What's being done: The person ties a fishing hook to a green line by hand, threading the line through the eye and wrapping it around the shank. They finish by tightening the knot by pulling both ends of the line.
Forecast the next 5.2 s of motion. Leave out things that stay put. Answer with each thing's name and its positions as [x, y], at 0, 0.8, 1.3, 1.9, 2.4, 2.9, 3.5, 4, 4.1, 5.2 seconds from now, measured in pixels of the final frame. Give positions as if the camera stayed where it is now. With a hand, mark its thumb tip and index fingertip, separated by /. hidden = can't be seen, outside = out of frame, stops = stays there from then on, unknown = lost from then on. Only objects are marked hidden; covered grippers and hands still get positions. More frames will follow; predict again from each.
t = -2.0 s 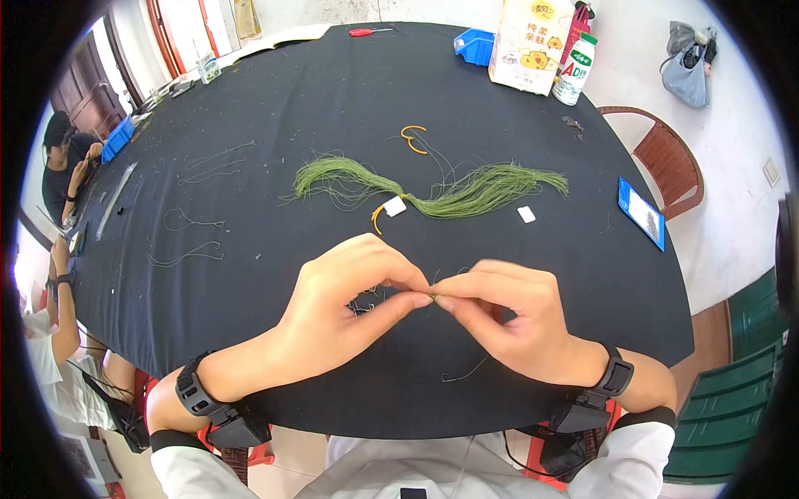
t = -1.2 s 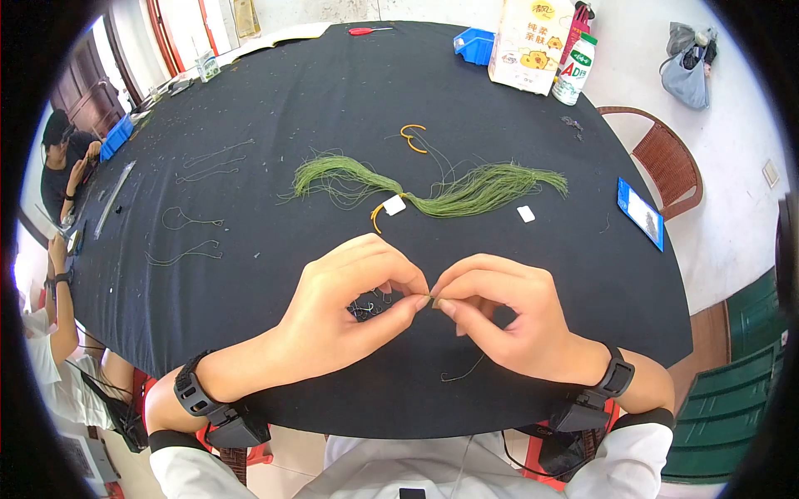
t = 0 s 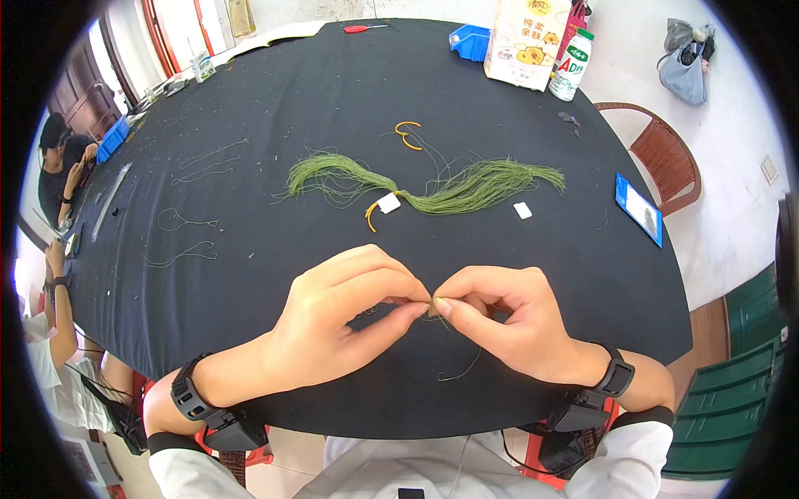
green fishing line strand: [454, 327] [460, 319] [439, 321] [439, 323] [431, 320] [444, 316] [434, 322] [429, 311] [436, 314] [449, 315]
small metal fishing hook: [431, 303] [426, 301] [432, 311] [429, 309] [424, 302] [408, 272] [405, 264] [406, 266] [404, 262] [436, 305]
left hand: [412, 309]/[418, 300] [405, 307]/[414, 297] [408, 316]/[421, 304] [409, 316]/[419, 305] [404, 304]/[413, 297] [396, 279]/[399, 274] [393, 269]/[399, 268] [394, 271]/[403, 269] [393, 265]/[397, 268] [416, 305]/[432, 307]
right hand: [443, 310]/[439, 309] [469, 276]/[467, 233] [444, 311]/[432, 321] [442, 313]/[432, 322] [442, 308]/[430, 311] [451, 383]/[443, 375] [498, 366]/[495, 363] [451, 379]/[446, 373] [457, 390]/[458, 380] [461, 280]/[455, 271]

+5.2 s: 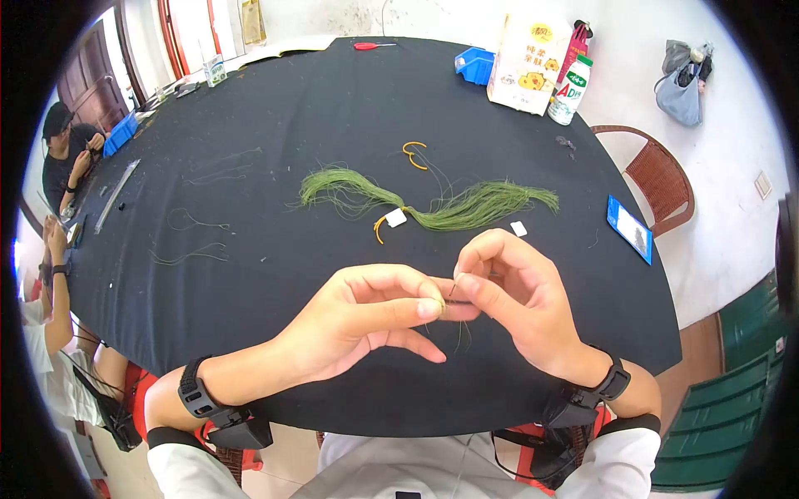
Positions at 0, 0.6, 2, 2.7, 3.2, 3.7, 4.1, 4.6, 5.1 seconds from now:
green fishing line strand: [454, 314] [456, 313] [452, 325] [443, 309] [454, 303] [430, 315] [428, 306] [432, 309] [448, 301]
small metal fishing hook: [443, 304] [442, 299] [435, 305] [432, 301] [431, 302] [433, 298] [427, 290] [431, 295] [440, 313]
left hand: [427, 304]/[440, 306] [424, 296]/[429, 298] [424, 307]/[430, 304] [417, 304]/[426, 303] [422, 306]/[424, 301] [418, 297]/[421, 297] [409, 296]/[412, 287] [407, 300]/[416, 291] [415, 320]/[429, 304]
right hand: [465, 284]/[460, 277] [457, 298]/[460, 295] [446, 316]/[443, 309] [456, 290]/[441, 292] [461, 293]/[456, 299] [440, 319]/[425, 330] [433, 328]/[427, 334] [448, 332]/[440, 331] [470, 299]/[468, 293]

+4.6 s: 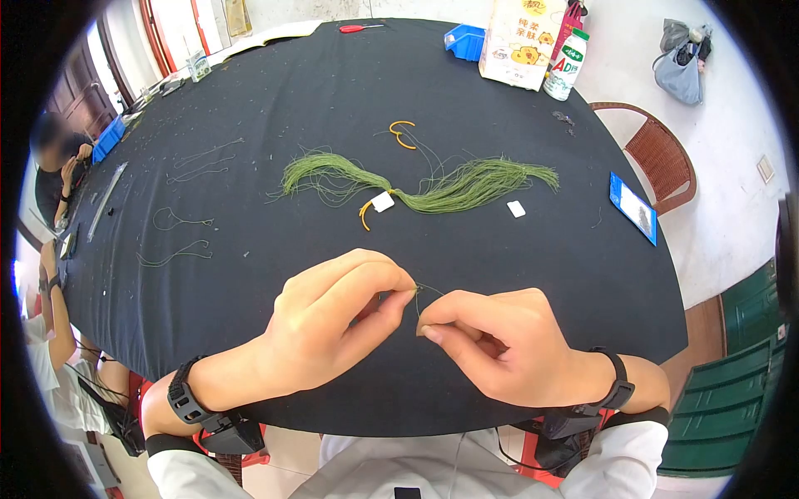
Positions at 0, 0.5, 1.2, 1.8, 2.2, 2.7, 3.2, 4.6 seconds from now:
green fishing line strand: [419, 304] [436, 296] [434, 295] [437, 294] [425, 306] [415, 318] [442, 293] [428, 322]
small metal fishing hook: [417, 288] [428, 309] [429, 310] [431, 313] [426, 310] [425, 305] [427, 305] [433, 326]
left hand: [392, 295]/[400, 285] [401, 317]/[414, 300] [399, 320]/[410, 306] [409, 317]/[413, 305] [407, 314]/[414, 303] [399, 309]/[409, 297] [403, 312]/[417, 301] [399, 326]/[416, 322]
right hand: [438, 329]/[429, 329] [461, 292]/[458, 286] [459, 286]/[458, 283] [460, 276]/[455, 274] [424, 314]/[410, 322] [418, 341]/[406, 343] [449, 352]/[441, 340] [431, 312]/[420, 315]

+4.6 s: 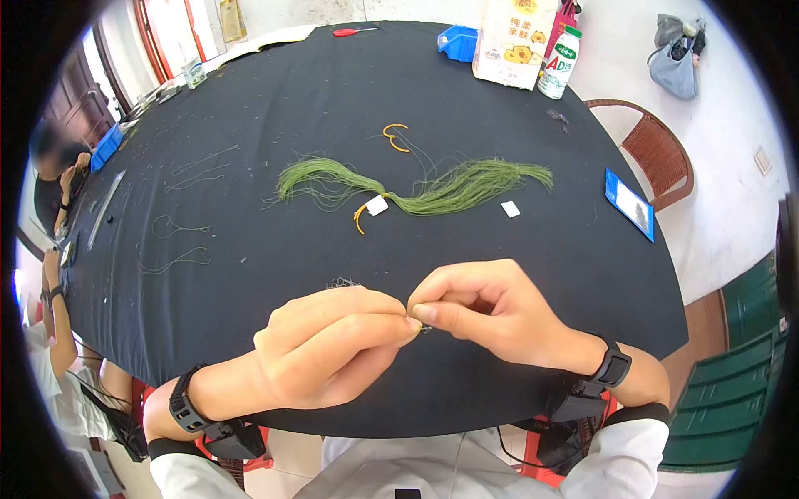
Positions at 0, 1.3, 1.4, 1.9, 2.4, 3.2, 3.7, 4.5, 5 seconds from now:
green fishing line strand: [419, 324] [413, 309] [415, 305] [440, 277] [415, 302] [423, 297] [423, 300] [429, 301] [432, 304]
small metal fishing hook: [423, 328] [410, 294] [409, 294] [391, 270] [413, 303] [418, 301] [415, 301] [417, 299] [421, 309]
left hand: [391, 329]/[406, 324] [384, 299]/[391, 290] [382, 298]/[386, 290] [372, 279]/[375, 268] [397, 300]/[399, 292] [403, 310]/[403, 299] [397, 311]/[403, 301] [400, 306]/[403, 297] [406, 316]/[410, 304]
right hand: [422, 314]/[411, 317] [433, 330]/[427, 330] [437, 318]/[431, 316] [487, 256]/[480, 261] [431, 308]/[419, 299] [447, 307]/[461, 308] [448, 312]/[458, 313] [464, 300]/[454, 302] [465, 316]/[469, 315]

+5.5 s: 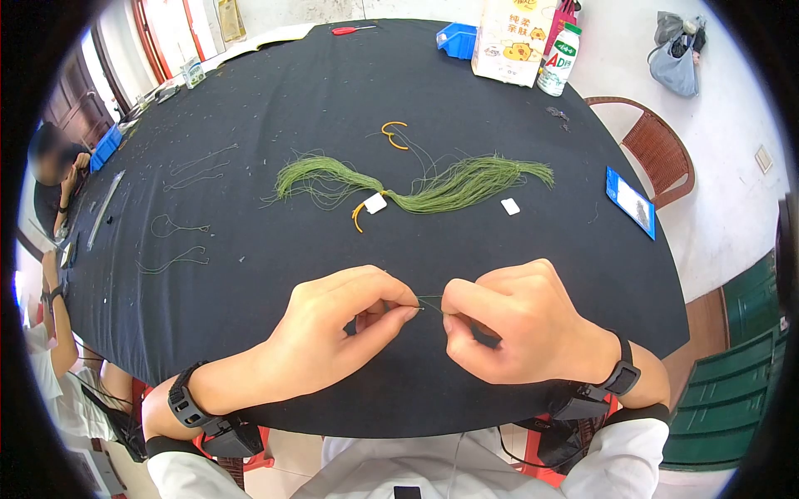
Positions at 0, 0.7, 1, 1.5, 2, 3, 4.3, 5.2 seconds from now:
right hand: [456, 324]/[471, 319] [463, 326]/[469, 327] [462, 327]/[466, 325] [464, 325]/[469, 324] [424, 331]/[420, 316] [437, 312]/[430, 314] [438, 309]/[430, 308] [438, 307]/[430, 306]

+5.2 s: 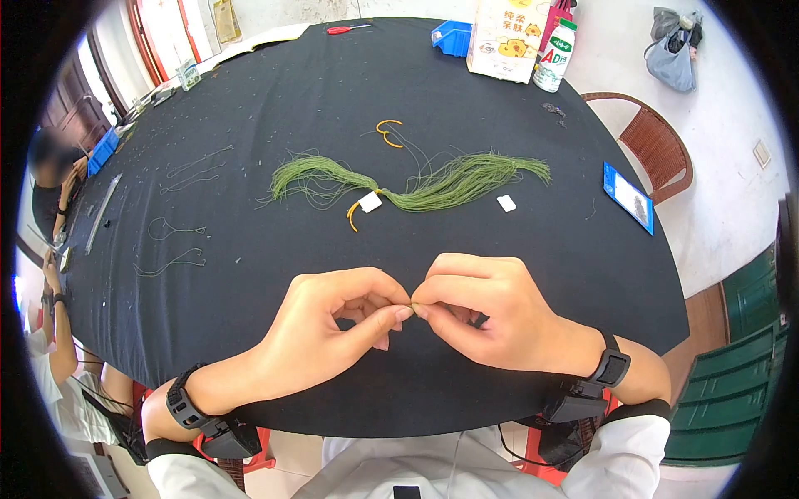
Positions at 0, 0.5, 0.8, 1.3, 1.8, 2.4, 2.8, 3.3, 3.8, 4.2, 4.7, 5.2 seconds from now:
green fishing line strand: [415, 306] [412, 304] [428, 315] [413, 301] [414, 303] [415, 304] [413, 304] [435, 318] [440, 323] [440, 323] [435, 315] [412, 303]
left hand: [401, 311]/[405, 310] [391, 310]/[399, 303] [386, 308]/[394, 301] [387, 308]/[394, 306] [391, 312]/[396, 303] [399, 311]/[404, 304] [397, 311]/[402, 304] [384, 309]/[397, 305] [387, 308]/[401, 300] [384, 306]/[394, 299] stops
right hand: [433, 306]/[425, 305] [427, 308]/[422, 305] [423, 307]/[420, 308] [425, 307]/[423, 304] [425, 307]/[422, 307] [433, 310]/[431, 309] [431, 312]/[429, 309] [420, 303]/[414, 312] [424, 301]/[415, 310] [422, 297]/[416, 306] [422, 295]/[414, 293] [421, 312]/[422, 305]

